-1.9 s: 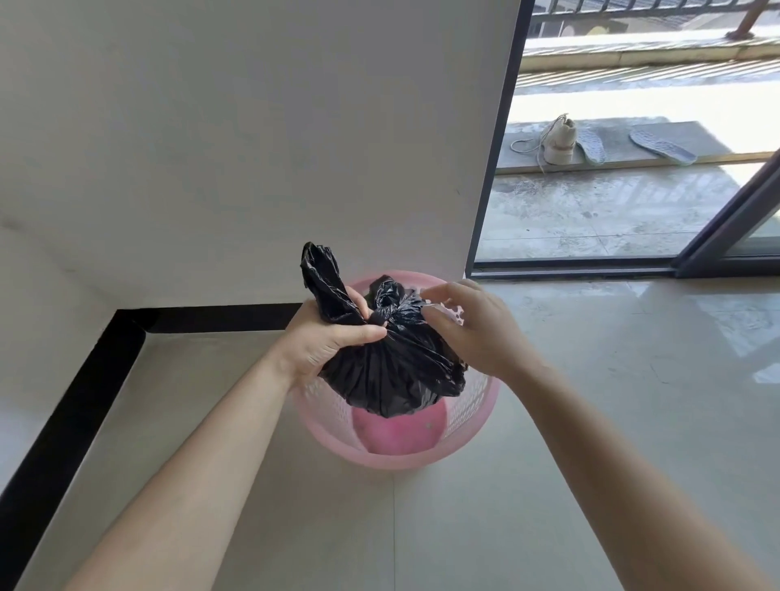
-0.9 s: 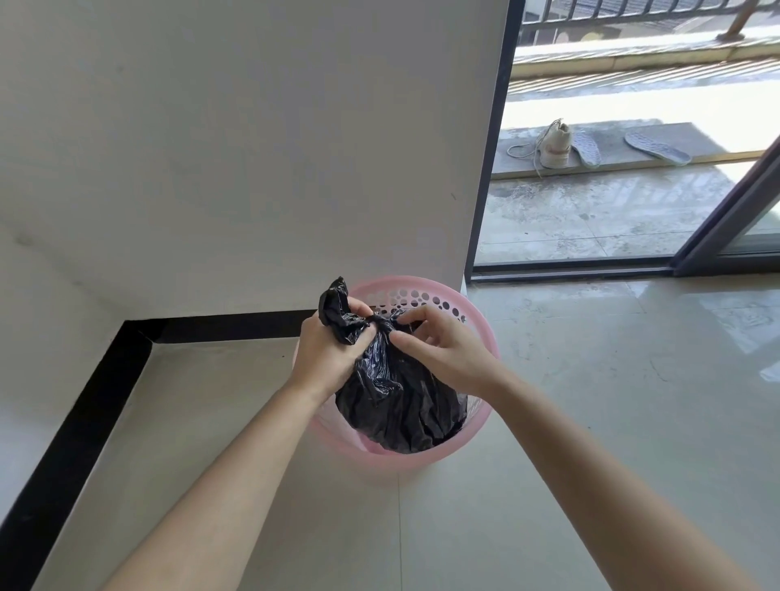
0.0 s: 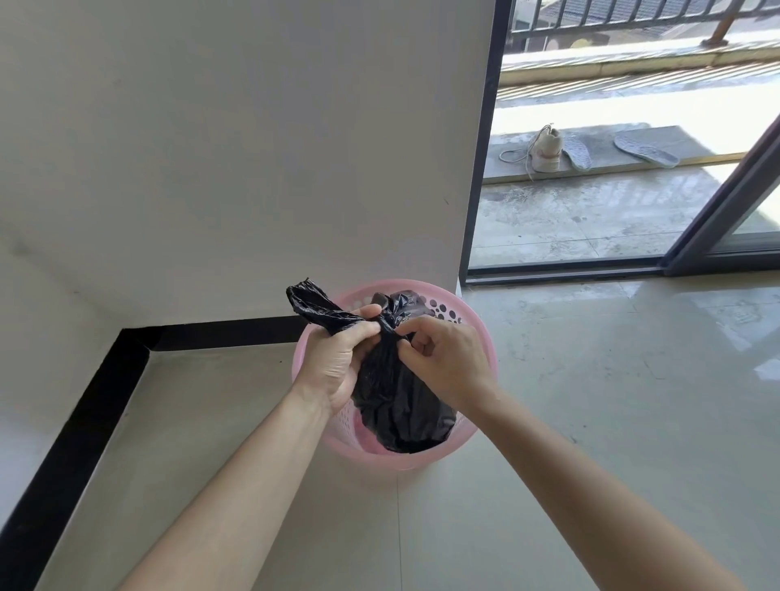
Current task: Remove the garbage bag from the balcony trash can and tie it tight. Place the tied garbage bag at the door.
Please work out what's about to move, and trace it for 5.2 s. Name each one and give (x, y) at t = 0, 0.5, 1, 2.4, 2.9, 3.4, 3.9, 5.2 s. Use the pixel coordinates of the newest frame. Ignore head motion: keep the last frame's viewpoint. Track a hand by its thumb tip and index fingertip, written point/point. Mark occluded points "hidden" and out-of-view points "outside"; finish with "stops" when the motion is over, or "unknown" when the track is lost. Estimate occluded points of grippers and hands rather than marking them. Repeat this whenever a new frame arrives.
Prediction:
tied black garbage bag: (397, 384) (386, 392) (391, 393) (365, 285) hidden hidden hidden hidden
left hand: (381, 326)/(381, 314) (379, 341)/(368, 321) (383, 331)/(387, 332) (351, 232)/(345, 224) unknown
right hand: (404, 342)/(396, 332) (394, 344)/(387, 328) (406, 345)/(424, 356) (361, 257)/(400, 170) unknown

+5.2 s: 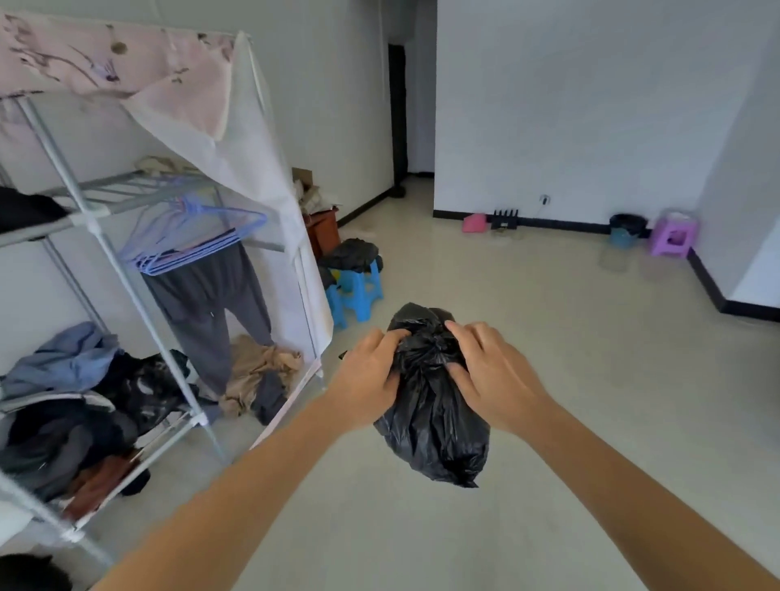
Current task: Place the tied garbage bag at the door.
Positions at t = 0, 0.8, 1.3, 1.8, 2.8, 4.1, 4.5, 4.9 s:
tied black garbage bag: (430, 400) (365, 166) (397, 140) (392, 131) (399, 123) (394, 121) (396, 125) (395, 146)
left hand: (392, 368)/(404, 332) (358, 184)/(364, 170) (389, 154)/(394, 145) (383, 142)/(387, 135) (392, 131)/(394, 128) (387, 128)/(389, 127) (391, 128)/(393, 129) (390, 148)/(391, 148)
right hand: (449, 361)/(452, 322) (384, 181)/(387, 168) (407, 155)/(410, 146) (398, 143)/(399, 136) (401, 131)/(402, 127) (397, 127)/(396, 125) (399, 131)/(399, 130) (398, 148)/(397, 148)

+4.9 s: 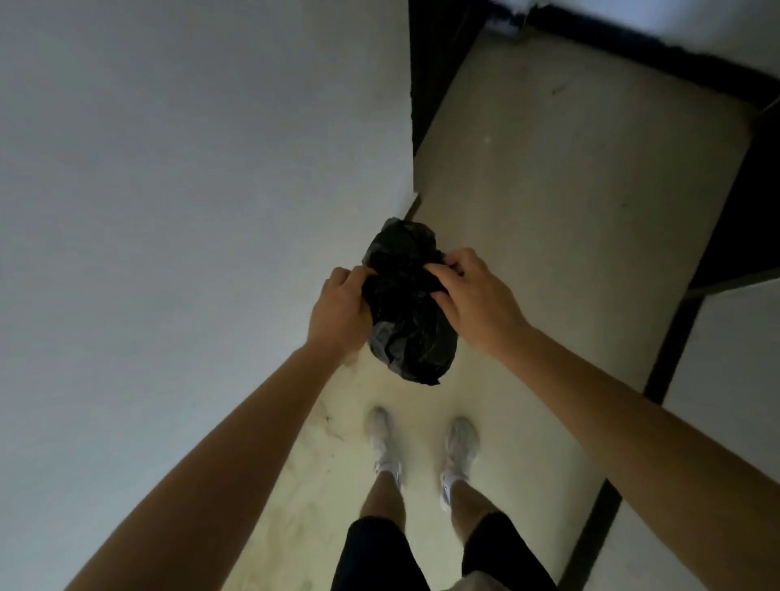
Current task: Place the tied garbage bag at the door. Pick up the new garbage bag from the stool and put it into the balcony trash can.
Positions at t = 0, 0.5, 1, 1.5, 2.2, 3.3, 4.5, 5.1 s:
tied black garbage bag: (408, 305) (398, 328) (392, 318) (395, 282) hidden hidden hidden hidden
left hand: (362, 295)/(373, 273) (376, 320)/(384, 312) (380, 331)/(379, 316) (393, 156)/(377, 118) unknown
right hand: (437, 294)/(432, 267) (414, 323)/(412, 310) (412, 331)/(414, 310) (462, 149)/(476, 107) unknown

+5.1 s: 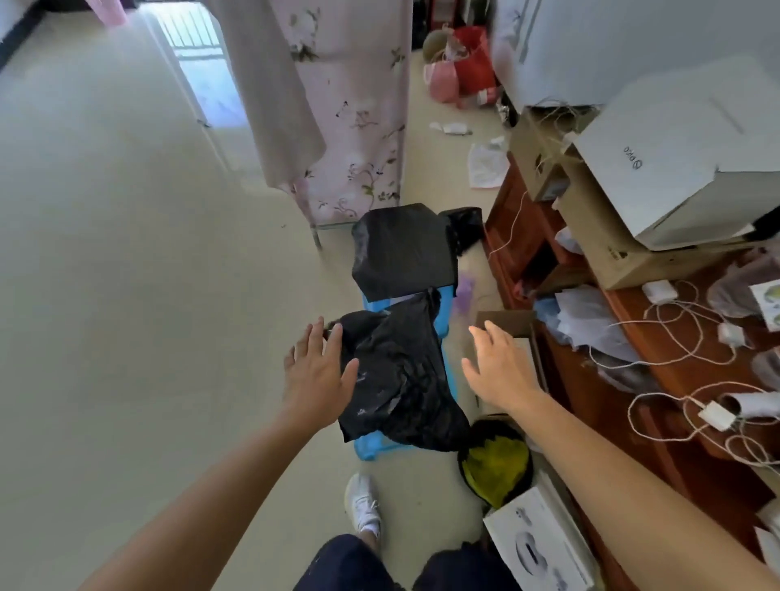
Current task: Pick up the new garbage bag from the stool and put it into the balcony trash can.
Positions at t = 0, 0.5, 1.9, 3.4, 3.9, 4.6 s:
empty black garbage bag: (396, 375) (396, 375) outside outside outside outside
left hand: (354, 356)/(335, 322) (371, 390)/(363, 367) outside outside outside outside
right hand: (463, 356)/(475, 324) (431, 376)/(453, 356) outside outside outside outside

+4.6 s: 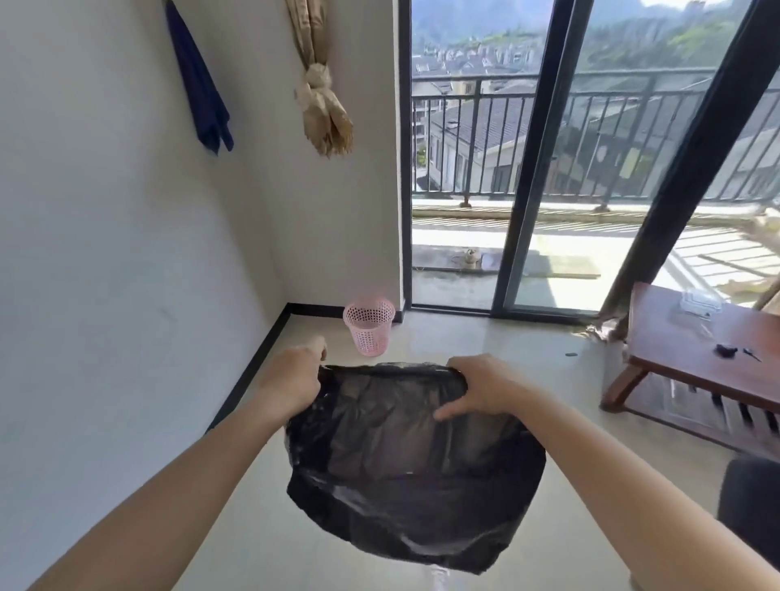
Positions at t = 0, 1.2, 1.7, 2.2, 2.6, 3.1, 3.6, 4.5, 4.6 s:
empty black garbage bag: (412, 463) (362, 251) (367, 302) (370, 321) (370, 313) (367, 309) (370, 311) (370, 308) (369, 303)
left hand: (297, 370)/(319, 358) (336, 254)/(339, 251) (344, 303)/(348, 299) (356, 314)/(360, 308) (349, 301)/(353, 296) (346, 295)/(345, 299) (355, 296)/(357, 300) (351, 307)/(351, 307) (349, 301)/(349, 299)
right hand: (433, 412)/(454, 386) (370, 244)/(378, 243) (373, 304)/(371, 309) (377, 323)/(376, 323) (382, 305)/(380, 307) (379, 296)/(383, 297) (388, 295)/(390, 301) stops

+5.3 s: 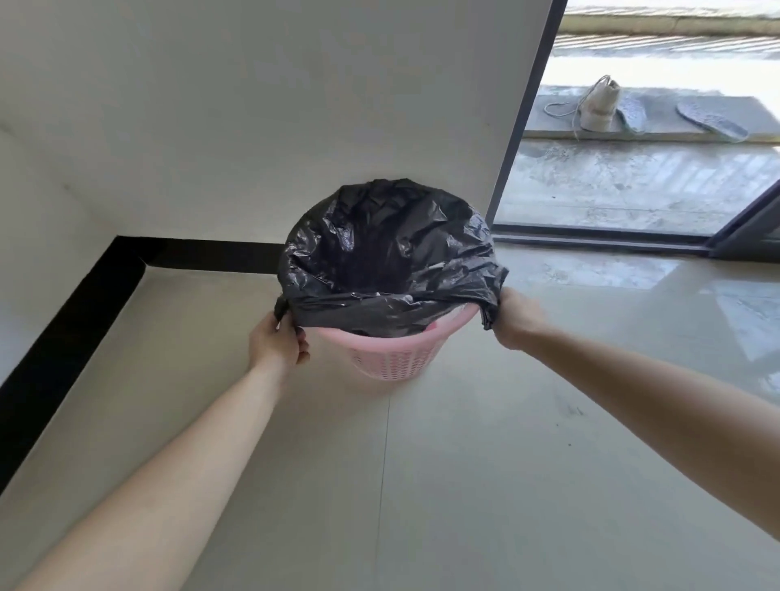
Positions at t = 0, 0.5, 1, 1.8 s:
left hand: (288, 316)/(298, 319) (357, 284)/(359, 278) (396, 345)/(403, 342) (343, 258)/(331, 230)
right hand: (502, 315)/(496, 314) (510, 240)/(524, 241) (501, 277)/(497, 281) (527, 264)/(525, 220)

